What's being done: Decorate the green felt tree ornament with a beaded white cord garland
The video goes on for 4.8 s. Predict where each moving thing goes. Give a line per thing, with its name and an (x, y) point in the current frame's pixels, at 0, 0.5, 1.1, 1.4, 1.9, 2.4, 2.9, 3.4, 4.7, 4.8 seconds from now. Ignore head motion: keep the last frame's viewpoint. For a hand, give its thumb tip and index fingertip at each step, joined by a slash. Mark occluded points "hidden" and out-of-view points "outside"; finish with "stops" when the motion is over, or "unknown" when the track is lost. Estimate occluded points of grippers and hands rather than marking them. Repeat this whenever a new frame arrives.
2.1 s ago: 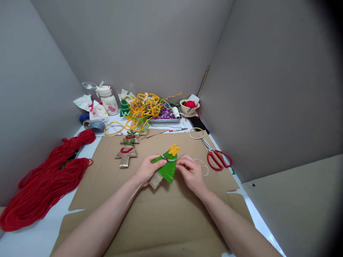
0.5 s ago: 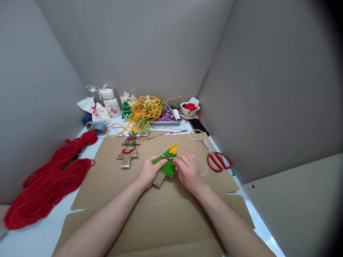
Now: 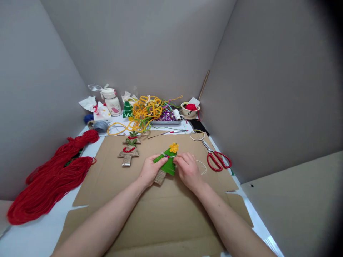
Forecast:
green tree ornament with yellow flower and beads: (167, 163) (166, 163) (162, 155) (157, 150) (156, 150) (157, 150) (156, 151) (159, 151) stops
white cord: (202, 166) (201, 166) (198, 176) (196, 182) (193, 193) (172, 166) (206, 197) (204, 173) (197, 195) (197, 196)
left hand: (168, 159)/(168, 157) (168, 158)/(168, 157) (161, 151)/(161, 149) (155, 148)/(154, 145) (155, 148)/(155, 146) (156, 149)/(156, 146) (154, 148)/(154, 145) (157, 150)/(155, 145) stops

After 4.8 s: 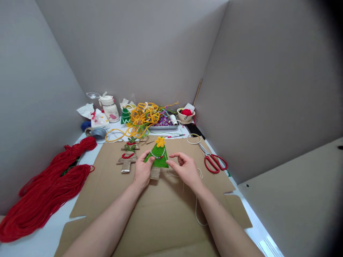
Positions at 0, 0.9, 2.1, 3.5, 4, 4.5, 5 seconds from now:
green tree ornament with yellow flower and beads: (159, 157) (160, 158) (163, 159) (165, 164) (162, 159) (160, 158) (163, 175)
white cord: (197, 198) (197, 193) (197, 196) (196, 187) (198, 194) (200, 191) (199, 195)
left hand: (155, 156)/(153, 151) (156, 157)/(154, 150) (161, 161)/(159, 155) (166, 170)/(162, 162) (159, 158)/(156, 154) (155, 154)/(153, 151) (159, 166)/(158, 166)
right hand: (168, 161)/(170, 158) (175, 158)/(175, 160) (183, 156)/(179, 155) (182, 155)/(173, 153) (168, 168)/(167, 155) (179, 161)/(177, 165) (177, 166)/(177, 171)

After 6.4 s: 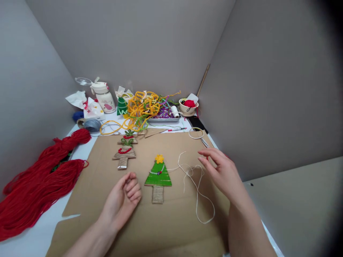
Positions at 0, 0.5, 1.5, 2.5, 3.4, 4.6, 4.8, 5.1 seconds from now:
green tree ornament with yellow flower and beads: (159, 177) (159, 177) (159, 177) (159, 177) (162, 177) (168, 182) stops
white cord: (197, 188) (198, 190) (205, 212) (182, 173) (199, 177) (206, 199) stops
left hand: (133, 174)/(133, 177) (137, 218)/(135, 224) (122, 213)/(126, 194) (149, 150)/(151, 144) (153, 171)/(155, 172) (164, 170)/(162, 175) stops
right hand: (202, 158)/(199, 154) (190, 150)/(190, 153) (237, 154)/(240, 155) (183, 159)/(182, 160) (172, 170)/(169, 170) (179, 172)/(172, 174) (177, 174)/(173, 176) (176, 176)/(174, 179)

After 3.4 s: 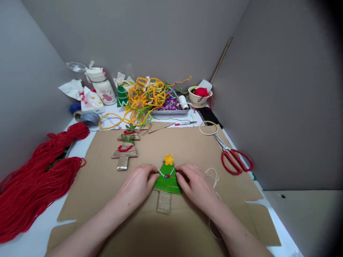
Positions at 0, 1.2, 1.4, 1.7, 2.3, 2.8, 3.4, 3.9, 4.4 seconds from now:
green tree ornament with yellow flower and beads: (167, 181) (176, 194) (174, 193) (174, 190) (173, 173) (175, 172) (175, 167) (174, 166) (177, 163)
white cord: (214, 186) (228, 224) (225, 222) (224, 222) (227, 220) (229, 225) (223, 220) (220, 218) (221, 217)
left hand: (157, 174)/(160, 174) (171, 179)/(168, 184) (170, 178)/(169, 183) (169, 177)/(169, 182) (163, 166)/(162, 167) (166, 167)/(165, 164) (171, 165)/(167, 161) (165, 161)/(164, 156) (161, 161)/(160, 153)
right hand: (179, 175)/(176, 174) (190, 184)/(181, 184) (187, 185)/(182, 185) (186, 187)/(183, 189) (194, 172)/(185, 171) (193, 179)/(185, 178) (189, 173)/(188, 167) (187, 173)/(187, 178) (190, 170)/(190, 176)

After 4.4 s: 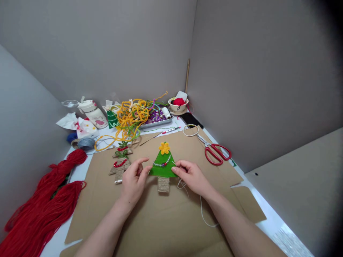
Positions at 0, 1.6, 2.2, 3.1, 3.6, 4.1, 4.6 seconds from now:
green tree ornament with yellow flower and beads: (163, 166) (157, 161) (158, 161) (163, 171) (162, 172) (169, 189) (168, 185)
white cord: (200, 200) (193, 187) (192, 186) (197, 196) (197, 194) (199, 200) (198, 197)
left hand: (149, 166)/(148, 160) (150, 162)/(150, 169) (152, 166)/(152, 171) (155, 170)/(157, 170) (154, 174)/(157, 168) (159, 187)/(164, 181) (158, 182)/(162, 178)
right hand: (173, 168)/(175, 174) (178, 162)/(183, 170) (183, 159)/(183, 157) (176, 167)/(176, 173) (177, 166)/(183, 175) (173, 175)/(173, 182) (178, 170)/(181, 176)

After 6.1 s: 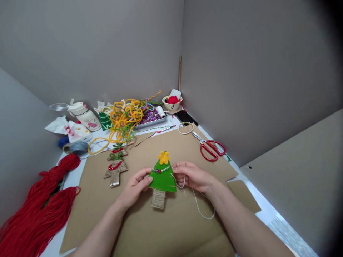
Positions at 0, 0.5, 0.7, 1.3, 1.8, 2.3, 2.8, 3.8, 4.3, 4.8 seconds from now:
green tree ornament with yellow flower and beads: (162, 178) (162, 177) (162, 177) (163, 174) (163, 176) (160, 170) (158, 167) (160, 168) (154, 167) (155, 167)
left hand: (152, 178)/(156, 172) (155, 176)/(158, 171) (155, 176)/(159, 171) (156, 178)/(158, 175) (155, 176)/(158, 174) (152, 171)/(154, 169) (151, 172)/(153, 170) (153, 171)/(154, 173) (149, 169)/(145, 168) (146, 168)/(145, 162)
right hand: (173, 171)/(177, 174) (171, 168)/(173, 172) (171, 168)/(174, 172) (172, 167)/(173, 171) (173, 167)/(172, 171) (170, 168)/(168, 171) (171, 167)/(172, 172) (176, 168)/(179, 174) (171, 167)/(173, 173) (169, 172)/(169, 167)

